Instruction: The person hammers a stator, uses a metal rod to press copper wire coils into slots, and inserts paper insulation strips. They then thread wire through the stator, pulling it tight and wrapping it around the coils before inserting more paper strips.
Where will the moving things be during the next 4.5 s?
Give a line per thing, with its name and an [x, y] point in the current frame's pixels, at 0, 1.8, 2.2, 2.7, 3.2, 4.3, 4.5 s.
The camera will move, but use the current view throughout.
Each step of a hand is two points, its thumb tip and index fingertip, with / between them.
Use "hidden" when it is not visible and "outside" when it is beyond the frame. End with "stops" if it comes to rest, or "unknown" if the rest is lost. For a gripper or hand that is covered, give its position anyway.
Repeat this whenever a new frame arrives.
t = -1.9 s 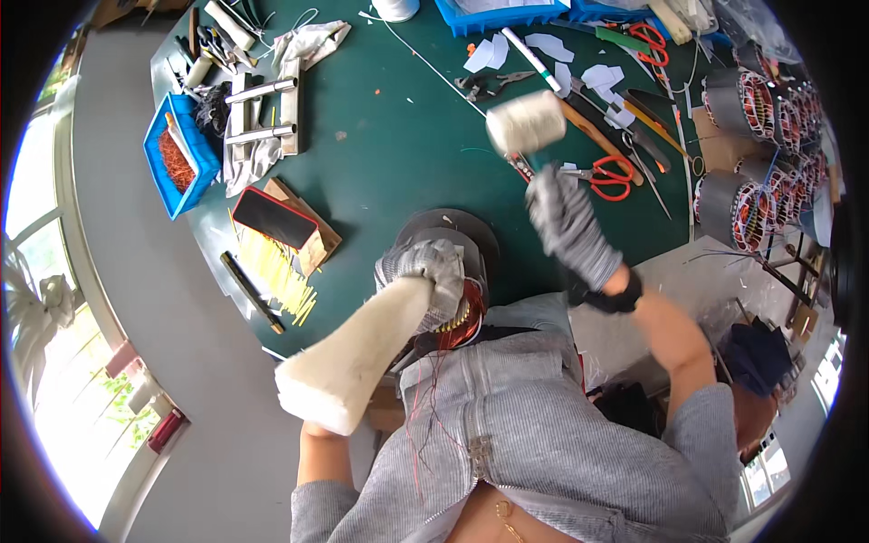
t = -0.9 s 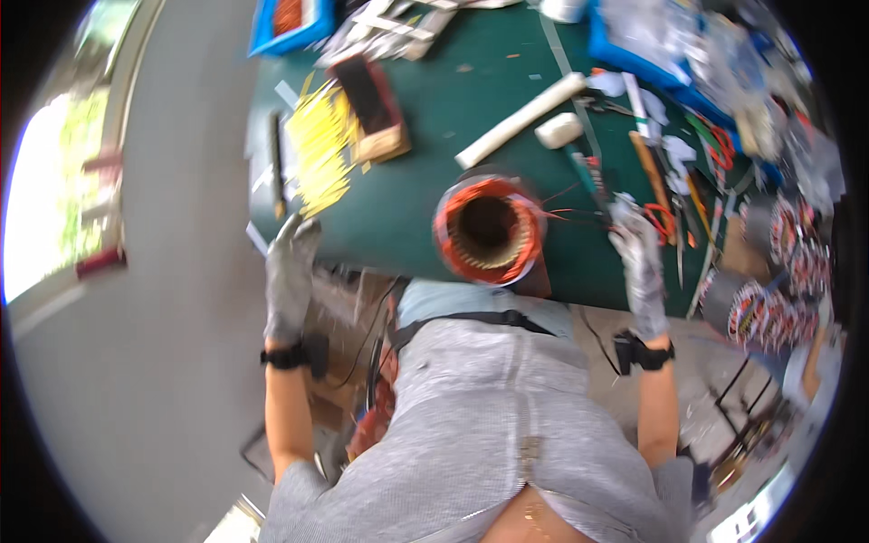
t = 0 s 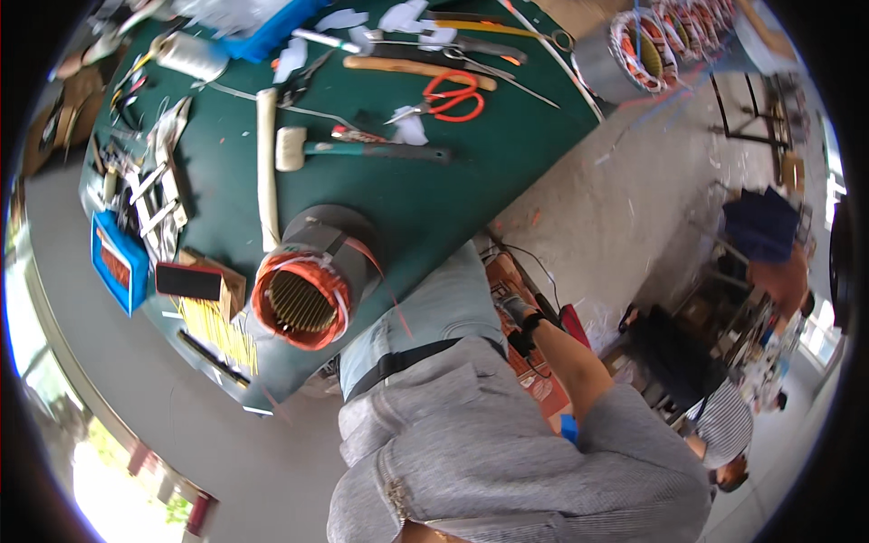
left hand: [379, 373]/[374, 367] [382, 352]/[383, 350] [382, 400]/[384, 392] [344, 301]/[306, 294] [342, 360]/[319, 365] [384, 357]/[389, 361] [378, 351]/[383, 354]
right hand: [493, 290]/[502, 289] [631, 272]/[629, 268] [647, 169]/[663, 165] [411, 213]/[407, 202] [530, 254]/[528, 248] [511, 261]/[518, 270] [509, 257]/[515, 268]

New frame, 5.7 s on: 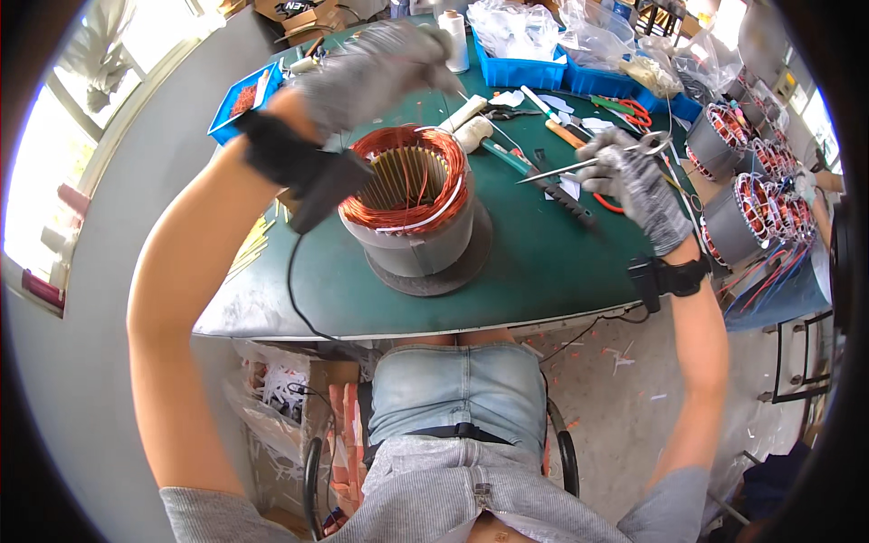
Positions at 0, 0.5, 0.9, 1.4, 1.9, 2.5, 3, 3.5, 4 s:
grey stator with copper coils: [409, 201] [411, 197] [410, 195] [409, 194] [410, 195] [411, 194] [409, 193] [408, 181] [410, 184]
metal rod with ring end: [591, 163] [577, 275] [537, 297] [548, 278] [516, 281] [561, 241] [517, 200] [530, 144] [544, 101]
left hand: [433, 66]/[454, 70] [375, 241]/[377, 207] [419, 233]/[404, 202] [425, 235]/[406, 204] [429, 239]/[410, 211] [417, 220]/[415, 211] [437, 224]/[428, 208] [435, 261]/[419, 198] [418, 239]/[414, 206]
right hand: [606, 151]/[598, 151] [697, 307]/[650, 330] [584, 332]/[560, 328] [622, 320]/[599, 306] [548, 349]/[548, 334] [586, 269]/[578, 255] [571, 183]/[573, 183] [559, 191]/[560, 184] [554, 134]/[559, 128]

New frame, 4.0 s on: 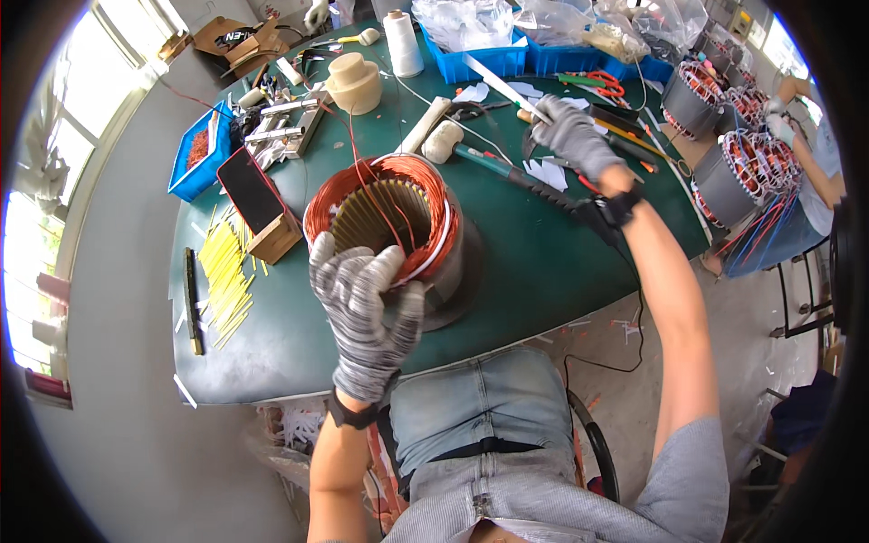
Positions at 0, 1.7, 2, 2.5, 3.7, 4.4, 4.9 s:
grey stator with copper coils: [388, 231] [411, 227] [407, 224] [391, 222] [393, 233] [394, 227] [384, 230]
metal rod with ring end: [523, 102] [558, 255] [572, 257] [547, 238] [572, 268] [561, 264] [528, 249]
left hand: [409, 283]/[398, 254] [425, 295]/[419, 273] [429, 292]/[423, 271] [461, 279]/[448, 262] [453, 250]/[465, 239] [424, 299]/[437, 275] [461, 283]/[465, 246]
right hand: [530, 127]/[534, 119] [594, 294]/[591, 292] [600, 280]/[581, 260] [557, 260]/[538, 236] [592, 289]/[588, 274] [588, 296]/[570, 276] [556, 251]/[561, 246]

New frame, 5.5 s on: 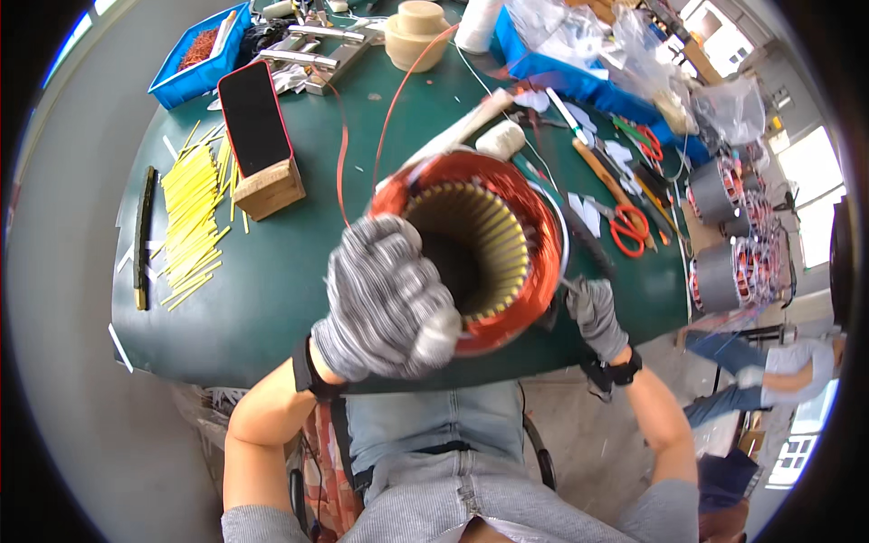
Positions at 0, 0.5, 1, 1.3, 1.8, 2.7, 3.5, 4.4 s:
grey stator with copper coils: [466, 254] [483, 278] [471, 262] [438, 239] [434, 242] [436, 236] [477, 258] [444, 238]
metal rod with ring end: [569, 285] [556, 264] [555, 262] [601, 261] [571, 345] [590, 307] [571, 278] [589, 236]
left hand: [439, 320]/[426, 303] [457, 199]/[526, 157] [522, 340]/[569, 307] [518, 280]/[542, 266] [459, 329]/[490, 328] [489, 320]/[514, 305] [454, 289]/[447, 298] [462, 331]/[489, 331]
right hand: [569, 287]/[571, 303] [564, 277]/[574, 284] [565, 278]/[578, 278] [624, 291]/[625, 290] [599, 375]/[598, 356] [608, 322]/[603, 307] [576, 286]/[578, 298] [557, 297]/[541, 292]

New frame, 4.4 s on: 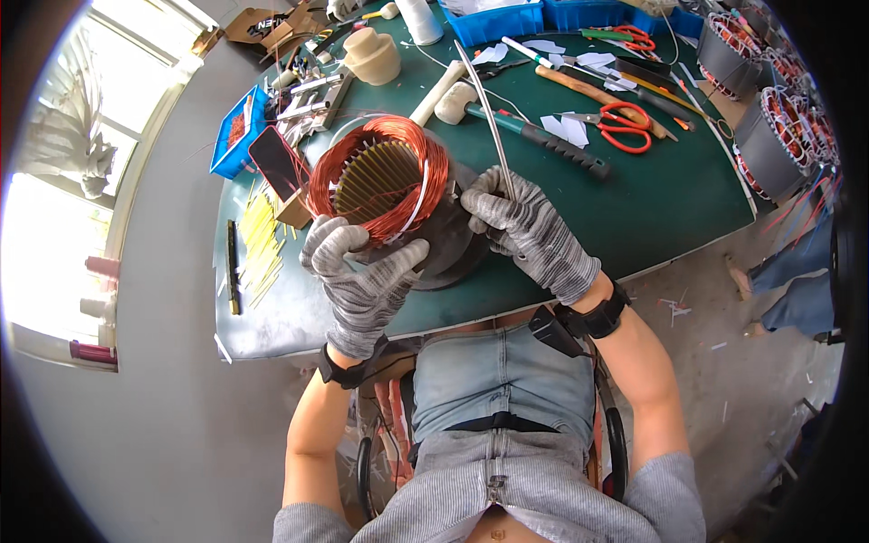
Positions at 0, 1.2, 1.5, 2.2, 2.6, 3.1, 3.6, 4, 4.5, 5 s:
grey stator with copper coils: [388, 190] [389, 180] [381, 185] [387, 186] [384, 186] [389, 186] [389, 182] [370, 187] [386, 184] [377, 182]
metal rod with ring end: [496, 136] [531, 203] [569, 183] [532, 183] [558, 217] [541, 235] [523, 206] [546, 164] [550, 170] [518, 171]
left hand: [417, 258]/[418, 246] [465, 245]/[456, 217] [374, 226]/[372, 196] [451, 230]/[455, 214] [450, 207]/[461, 199] [417, 257]/[423, 232] [453, 242]/[448, 224] [416, 226]/[396, 189] [400, 231]/[379, 216] [388, 236]/[366, 194]
right hand: [483, 202]/[478, 205] [559, 220]/[547, 201] [589, 187]/[616, 207] [551, 194]/[566, 202] [617, 250]/[598, 221] [609, 270]/[584, 246] [564, 217]/[543, 194] [573, 175]/[585, 188] [560, 176]/[577, 194] [541, 185]/[556, 179]

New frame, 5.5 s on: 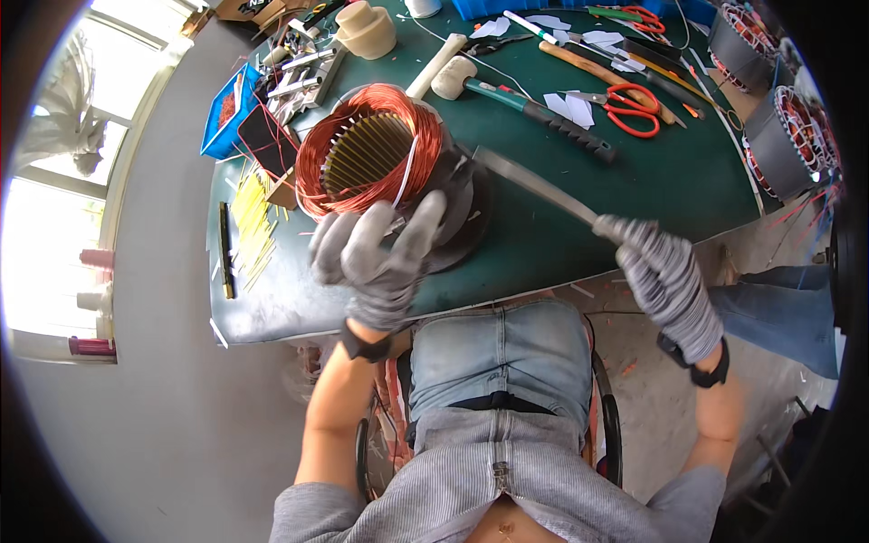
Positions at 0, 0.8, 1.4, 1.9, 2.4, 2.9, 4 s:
metal rod with ring end: [563, 201] [542, 220] [595, 185] [572, 182] [572, 124] [569, 78] [569, 78]
white insulation paper strip: [578, 110] [578, 110] [578, 110] [578, 110] [578, 110] [578, 110] [606, 167]
left hand: [421, 201]/[445, 204] [441, 237]/[426, 214] [389, 229]/[375, 206] [343, 219]/[339, 197] [325, 91]/[331, 55] [230, 360]/[260, 301] [571, 206]/[557, 159]
right hand: [629, 248]/[610, 220] [555, 226]/[530, 190] [565, 186]/[580, 202] [522, 194]/[501, 173] [473, 129]/[457, 52] [585, 73]/[588, 60] [612, 204]/[612, 147]

